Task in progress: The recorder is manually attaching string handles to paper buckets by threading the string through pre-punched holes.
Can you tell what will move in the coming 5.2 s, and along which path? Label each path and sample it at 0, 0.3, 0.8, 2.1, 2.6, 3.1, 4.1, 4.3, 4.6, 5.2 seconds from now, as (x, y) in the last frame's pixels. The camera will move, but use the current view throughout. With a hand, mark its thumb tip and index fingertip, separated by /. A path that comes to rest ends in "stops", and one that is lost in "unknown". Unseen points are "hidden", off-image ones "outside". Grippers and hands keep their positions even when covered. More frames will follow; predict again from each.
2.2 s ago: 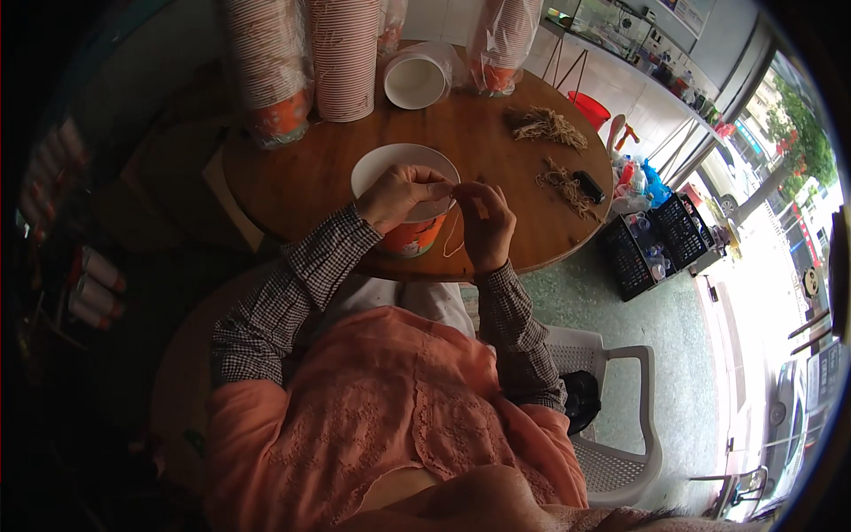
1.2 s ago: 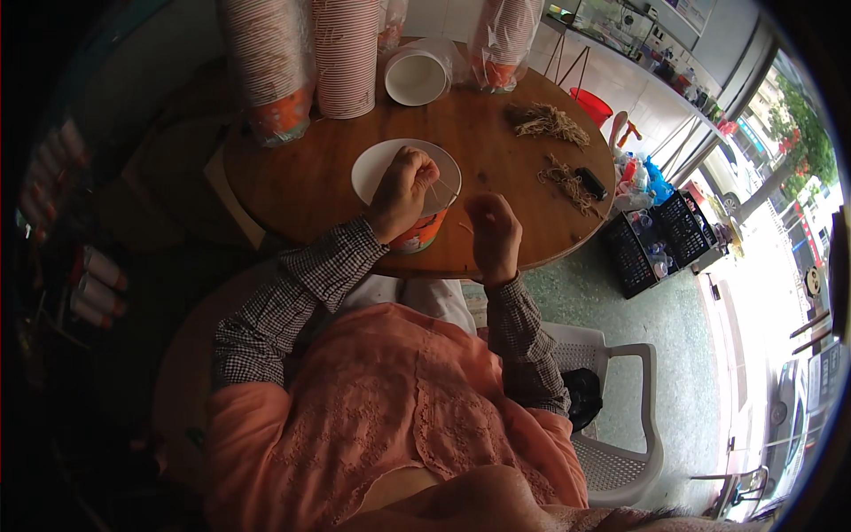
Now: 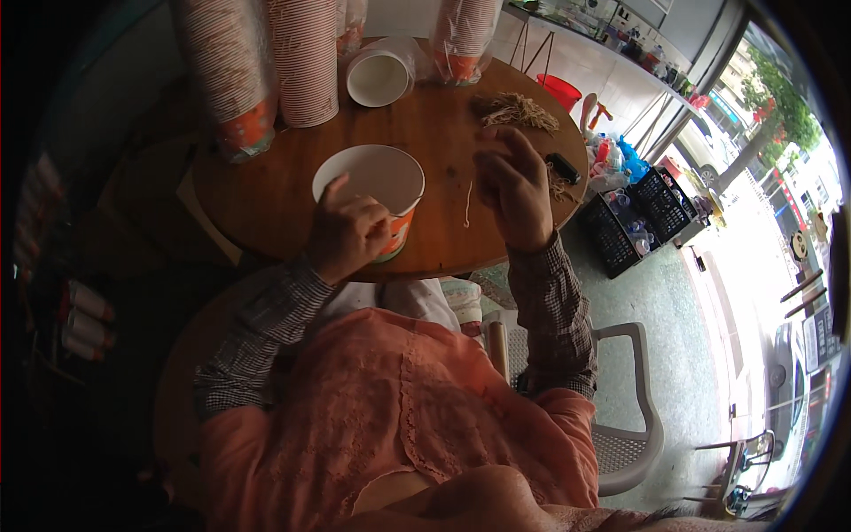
piece of tan twine: (469, 197) (410, 185) (405, 159) (440, 252) (445, 253) (435, 264) (393, 267) (363, 265) (375, 258) (374, 259)
left hand: (392, 217)/(392, 214) (371, 210)/(371, 205) (362, 217)/(360, 216) (414, 292)/(418, 288) (426, 293)/(435, 290) (439, 301)/(447, 285) (426, 310)/(429, 302) (419, 310)/(420, 300) (406, 291)/(403, 289) (425, 298)/(421, 295)
right hand: (486, 153)/(487, 133) (438, 176)/(430, 158) (474, 97)/(459, 87) (473, 244)/(467, 239) (486, 249)/(481, 242) (468, 268)/(462, 263) (451, 293)/(443, 281) (429, 304)/(424, 296) (441, 302)/(441, 296) (439, 301)/(442, 293)

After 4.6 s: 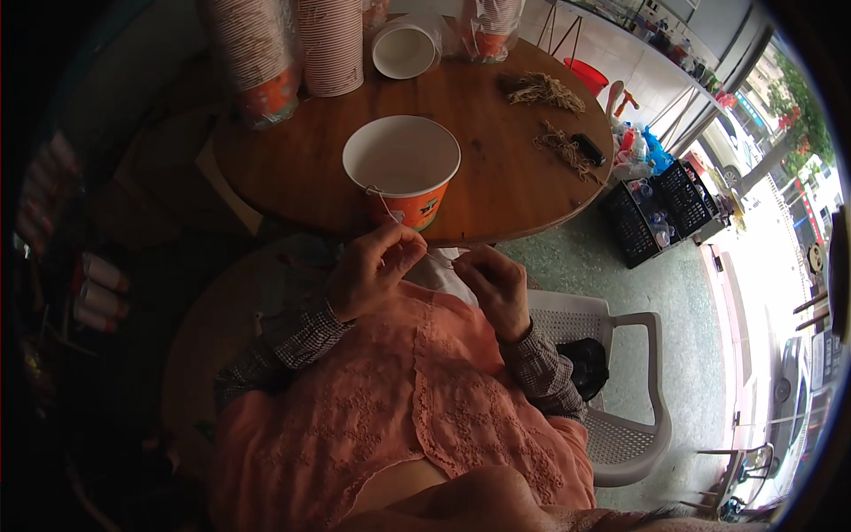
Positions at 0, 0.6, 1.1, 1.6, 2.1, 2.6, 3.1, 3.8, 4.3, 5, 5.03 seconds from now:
piece of tan twine: (395, 221) (394, 221) (390, 219) (423, 113) (452, 122) (444, 198) (448, 197) (450, 193) (458, 185) (451, 188) (451, 189)
left hand: (425, 254)/(422, 253) (444, 262)/(441, 259) (436, 269)/(443, 261) (445, 204)/(453, 174) (337, 191)/(353, 182) (402, 201)/(420, 175) (416, 190)/(424, 171) stops
right hand: (460, 269)/(460, 263) (458, 268)/(462, 259) (458, 263)/(459, 264) (486, 16)/(479, 13) (556, 140)/(551, 135) (449, 210)/(448, 208) (427, 239)/(429, 230) (430, 237)/(426, 222) stops

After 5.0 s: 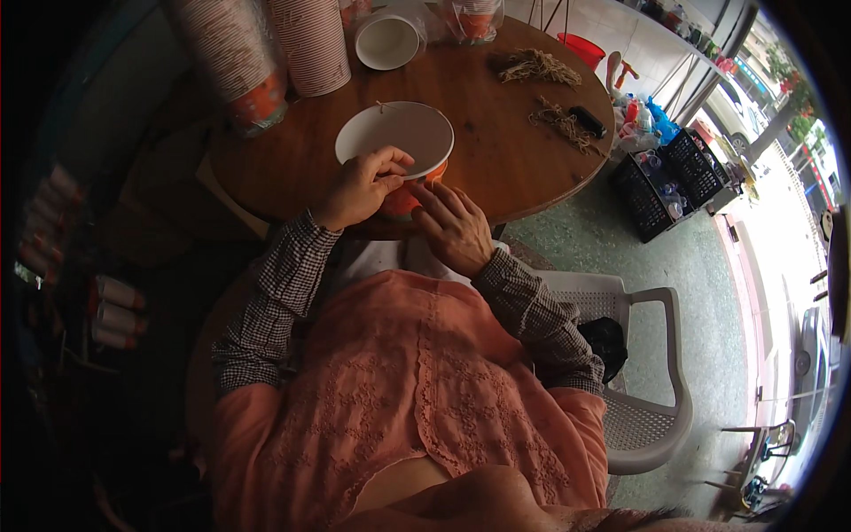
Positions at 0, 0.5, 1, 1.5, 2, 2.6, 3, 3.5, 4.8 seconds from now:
piece of tan twine: (441, 174) (439, 176) (447, 170) (449, 167) (433, 169) (430, 160) (426, 169) (406, 152) (408, 142)
left hand: (401, 177)/(411, 163) (407, 173)/(415, 150) (405, 176)/(418, 155) (406, 173)/(418, 151) (408, 166)/(417, 144) (409, 160)/(414, 146) (410, 166)/(410, 163) (399, 146)/(401, 139) (414, 150)/(412, 143)
right hand: (429, 226)/(422, 210) (436, 229)/(432, 211) (432, 225)/(428, 212) (428, 219)/(426, 208) (435, 182)/(432, 181) (429, 169)/(429, 172) (421, 180)/(427, 174) (418, 136)/(417, 131) (422, 126)/(419, 124)

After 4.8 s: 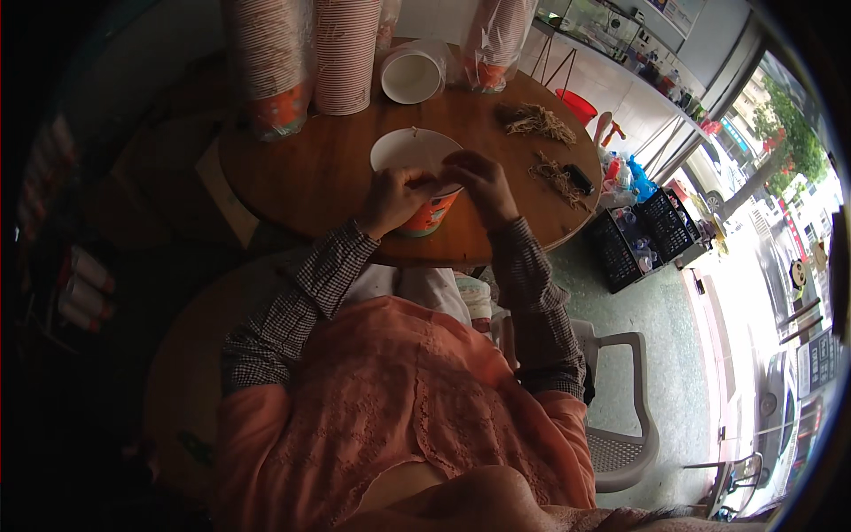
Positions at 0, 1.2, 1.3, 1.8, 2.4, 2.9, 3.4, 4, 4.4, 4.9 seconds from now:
orange paper bucket: (418, 181) (426, 186) (426, 186) (428, 193) (428, 191) (431, 191) (428, 193) (425, 186) (434, 200) (435, 195)
piece of tan twine: (436, 178) (444, 181) (446, 180) (440, 160) (437, 159) (440, 162) (437, 161) (427, 154) (428, 192) (425, 194)
left hand: (441, 186)/(438, 180) (432, 187)/(431, 183) (427, 186)/(426, 181) (437, 183)/(438, 174) (433, 182)/(431, 170) (428, 183)/(426, 173) (428, 184)/(431, 179) (433, 173)/(442, 178) (427, 184)/(431, 182) (413, 187)/(413, 180)
right hand: (453, 166)/(449, 163) (462, 177)/(465, 175) (464, 178)/(468, 176) (446, 182)/(447, 176) (445, 189)/(443, 182) (447, 192)/(447, 186) (447, 189)/(445, 183) (446, 188)/(450, 176) (445, 186)/(443, 183) (446, 191)/(444, 191)

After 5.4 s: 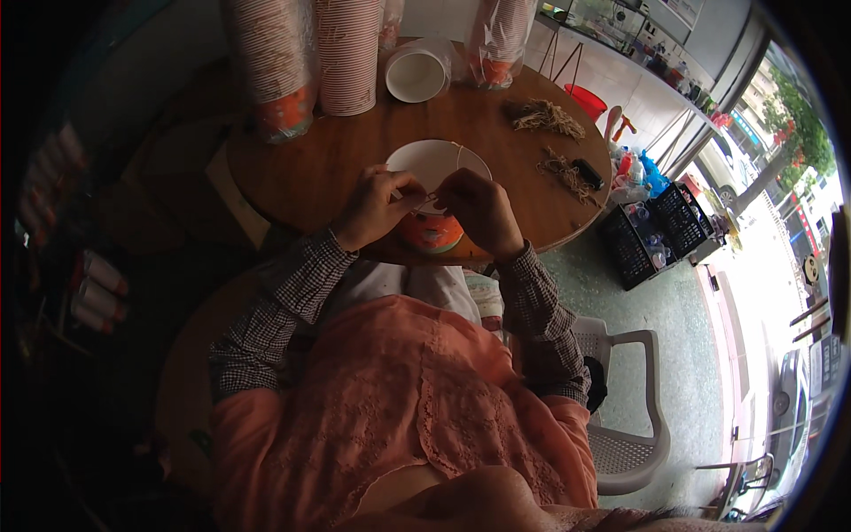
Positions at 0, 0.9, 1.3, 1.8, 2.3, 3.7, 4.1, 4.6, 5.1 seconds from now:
orange paper bucket: (436, 194) (436, 196) (438, 199) (448, 179) (429, 189) (401, 169) (407, 3) outside outside
piece of tan twine: (431, 197) (455, 155) (432, 181) (466, 162) (460, 140) (430, 120) hidden hidden hidden
left hand: (421, 199)/(418, 192) (440, 193)/(437, 186) (426, 189)/(424, 185) (421, 207)/(416, 204) (374, 175)/(375, 172) (412, 165)/(419, 163) outside outside outside
right hand: (448, 194)/(445, 191) (452, 186)/(449, 182) (447, 184)/(443, 175) (520, 153)/(520, 152) (489, 169)/(488, 171) (464, 190)/(457, 186) (472, 182)/(467, 180) (464, 191)/(459, 190) (450, 216)/(445, 215)

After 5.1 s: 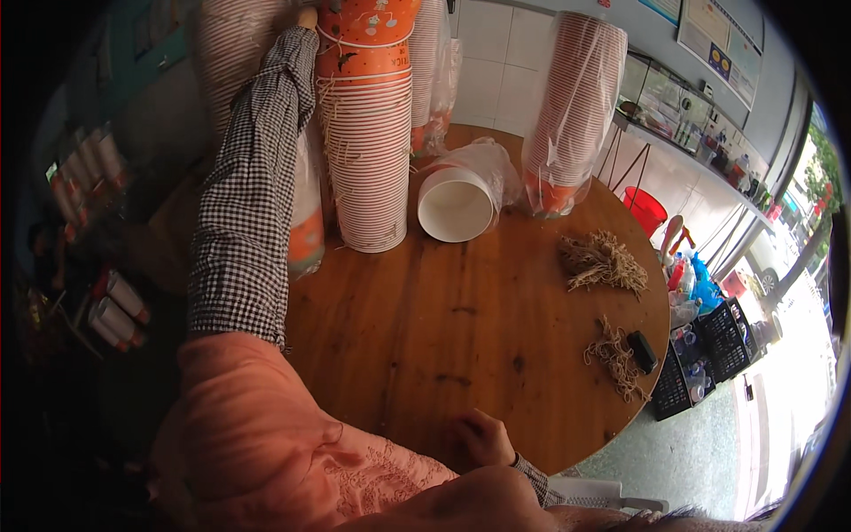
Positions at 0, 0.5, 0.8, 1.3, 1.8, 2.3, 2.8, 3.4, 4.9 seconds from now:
orange paper bucket: (367, 19) (367, 19) (388, 23) (366, 20) (366, 34) (372, 46) (366, 55) stops
orange paper bucket: (456, 206) (456, 206) (456, 206) (456, 206) (456, 206) (456, 206) (456, 206) (462, 204) (434, 320)
left hand: (305, 10)/outside (314, 15)/(309, 1) outside outside outside outside (422, 190)/(432, 167) (428, 212)/(420, 208) (389, 351)/(387, 352)
right hand: (461, 426)/(456, 421) (458, 428)/(453, 424) (458, 429)/(453, 426) (455, 428)/(452, 423) (454, 429)/(451, 425) (459, 430)/(454, 426) (470, 390)/(464, 386) (493, 213)/(505, 215) (587, 361)/(591, 361)

